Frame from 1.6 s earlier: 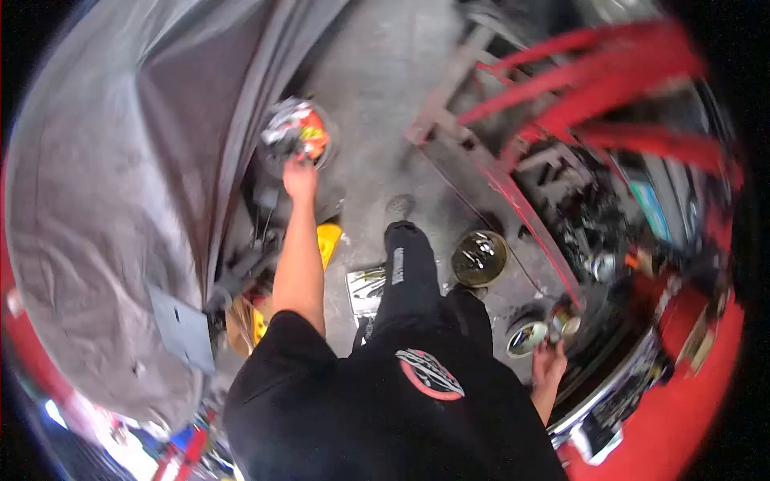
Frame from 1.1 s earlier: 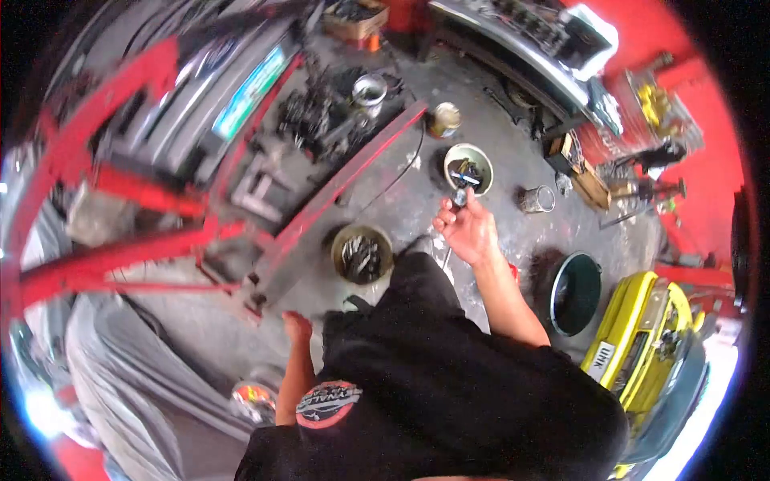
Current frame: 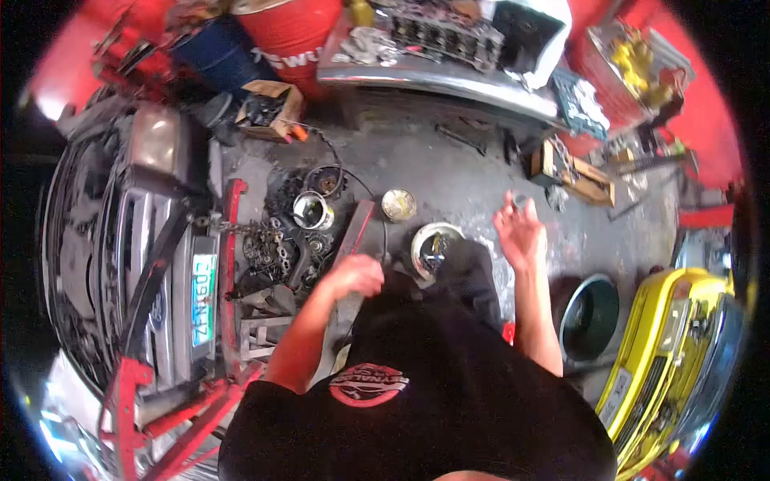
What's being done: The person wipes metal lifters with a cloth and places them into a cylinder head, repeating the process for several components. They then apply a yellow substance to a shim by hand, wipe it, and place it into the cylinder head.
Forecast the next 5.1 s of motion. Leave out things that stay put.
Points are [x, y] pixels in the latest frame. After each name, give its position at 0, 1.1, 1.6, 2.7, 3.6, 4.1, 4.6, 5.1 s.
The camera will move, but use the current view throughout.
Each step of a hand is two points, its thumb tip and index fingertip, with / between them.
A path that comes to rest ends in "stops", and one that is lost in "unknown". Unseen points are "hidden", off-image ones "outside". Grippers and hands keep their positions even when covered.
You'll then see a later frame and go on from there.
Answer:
small cylindrical metal lifter: [520, 202] [450, 39] [399, 30] [365, 9] [382, 19] [383, 19] [385, 18] hidden
grey cloth rag: [367, 46] [367, 46] [364, 18] [360, 26] [371, 24] [371, 28] [369, 14] [376, 28]
left hand: [374, 268]/[378, 273] [381, 58]/[365, 60] [368, 25]/[363, 25] [363, 16]/[367, 14] [374, 18]/[375, 19] [372, 17]/[374, 20] outside [375, 12]/[379, 9]
right hand: [533, 201]/[524, 203] [457, 36]/[447, 39] [406, 28]/[395, 30] [361, 9]/[365, 10] [383, 18]/[380, 19] [386, 10]/[382, 15] [395, 11]/[385, 16] [384, 14]/[382, 23]

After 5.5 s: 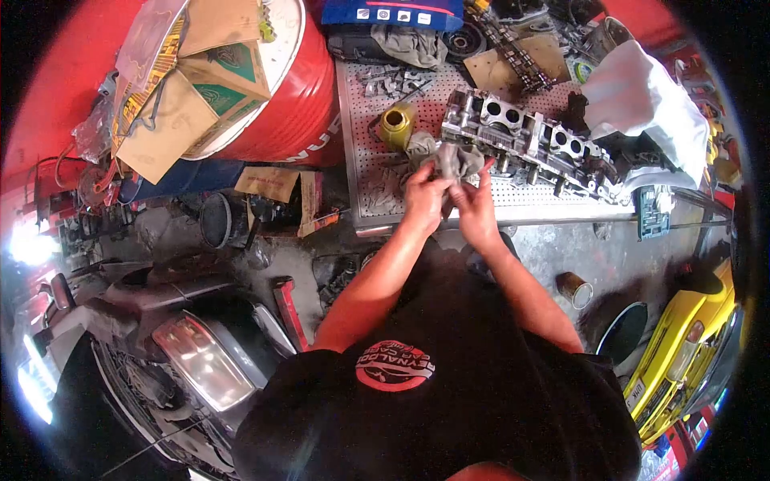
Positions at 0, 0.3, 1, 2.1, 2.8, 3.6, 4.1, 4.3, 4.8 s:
grey cloth rag: [452, 164] [449, 165] [442, 181] [420, 175] stops
aluminium cylinder head: [527, 142] [527, 142] [527, 142] [537, 143] [529, 126] [527, 148] [526, 152] [527, 158] [521, 162]
left hand: [452, 176]/[450, 157] [471, 179]/[469, 165] [477, 195]/[472, 191] [534, 219]/[526, 212] [513, 168]/[509, 168] [532, 171]/[519, 177] [548, 160]/[535, 167] [529, 159]/[522, 165] [522, 201]/[515, 202]
right hand: [453, 188]/[472, 160] [472, 189]/[488, 164] [473, 184]/[459, 191] [587, 177]/[587, 140] [592, 168]/[591, 142] [607, 186]/[596, 172] [604, 191]/[594, 178] stops

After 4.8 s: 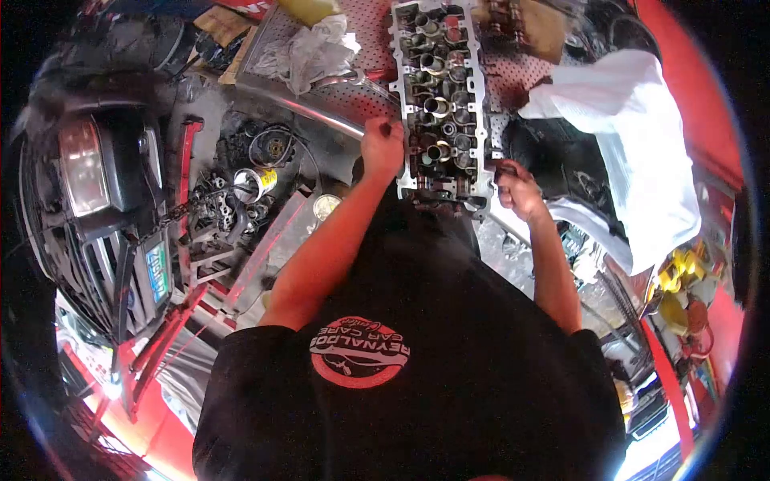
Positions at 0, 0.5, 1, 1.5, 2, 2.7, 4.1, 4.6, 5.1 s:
small cylindrical metal lifter: [385, 129] [399, 132] [424, 129] [441, 131] [447, 132] [423, 132] [427, 133] [425, 133] hidden
aluminium cylinder head: [440, 103] [424, 95] [440, 93] [449, 93] [457, 88] [477, 72] [485, 64] stops
left hand: [393, 125]/[386, 122] [411, 129]/[403, 129] [437, 128]/[432, 128] [451, 128]/[445, 128] [456, 129]/[447, 128] [429, 130]/[420, 131] [430, 133]/[427, 131] [428, 133]/[427, 130] [438, 126]/[426, 123]
right hand: [499, 181]/[495, 163] [494, 171]/[491, 150] [522, 156]/[516, 135] [531, 145]/[539, 135] [544, 143]/[572, 136] [489, 29]/[485, 58] [486, 39]/[476, 51] stops

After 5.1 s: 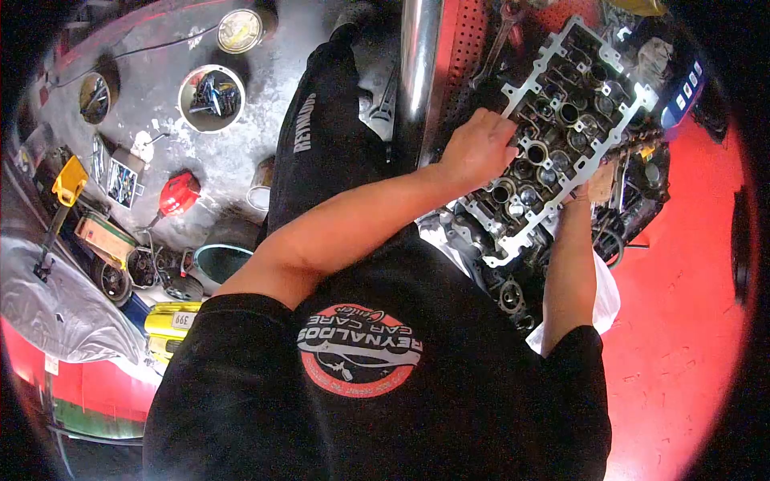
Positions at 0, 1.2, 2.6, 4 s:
left hand: [513, 152]/[509, 134] [512, 152]/[511, 142] [508, 149]/[505, 142] [503, 161]/[514, 153]

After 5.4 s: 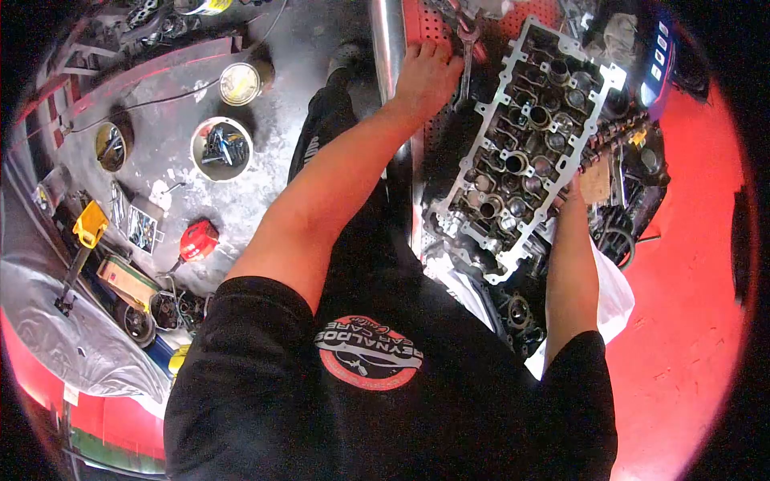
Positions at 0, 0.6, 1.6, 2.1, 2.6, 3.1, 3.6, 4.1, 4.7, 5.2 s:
grey cloth rag: hidden hidden hidden hidden hidden hidden hidden outside outside [657, 155]
aluminium cylinder head: [527, 147] [530, 145] [532, 144] [532, 143] [533, 144] [530, 144] [516, 146] [518, 138] [500, 143] [500, 143]
left hand: [454, 77]/[456, 61] [487, 176]/[483, 156] [498, 170]/[491, 152] [490, 168]/[488, 159] [478, 184]/[493, 162] [475, 184]/[493, 161] [329, 154]/[327, 126] [465, 191]/[456, 156] outside unknown
right hand: [563, 153]/[551, 155] [567, 151]/[549, 149] [570, 148]/[552, 149] [570, 146]/[551, 146] [569, 148]/[550, 148] [566, 150]/[549, 150] [607, 155]/[593, 151] [533, 234]/[555, 229] [441, 206]/[479, 197] [645, 186]/[682, 200]

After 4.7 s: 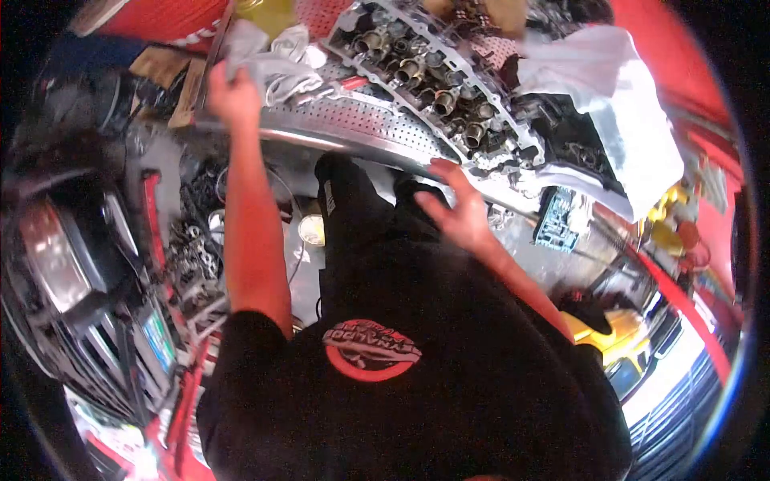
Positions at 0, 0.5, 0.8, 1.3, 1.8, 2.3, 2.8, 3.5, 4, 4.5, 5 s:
grey cloth rag: [265, 66] [295, 256] [419, 226] [449, 138] [433, 186] [432, 185] [456, 183] [264, 71] [270, 86] [270, 86] hidden
left hand: [242, 67]/[228, 63] [249, 258]/[225, 226] [435, 223]/[431, 210] [459, 157]/[450, 142] [469, 173]/[462, 150] [466, 161]/[450, 131] [461, 215]/[443, 190] [270, 73]/[251, 69] [254, 120]/[247, 109] [203, 105]/[202, 100] unknown
right hand: [423, 198]/[432, 167] [324, 236]/[326, 221] [450, 250]/[438, 222] [518, 225]/[521, 212] [506, 229]/[508, 219] [503, 230]/[503, 221] [473, 191]/[440, 185] [352, 143]/[354, 101] unknown

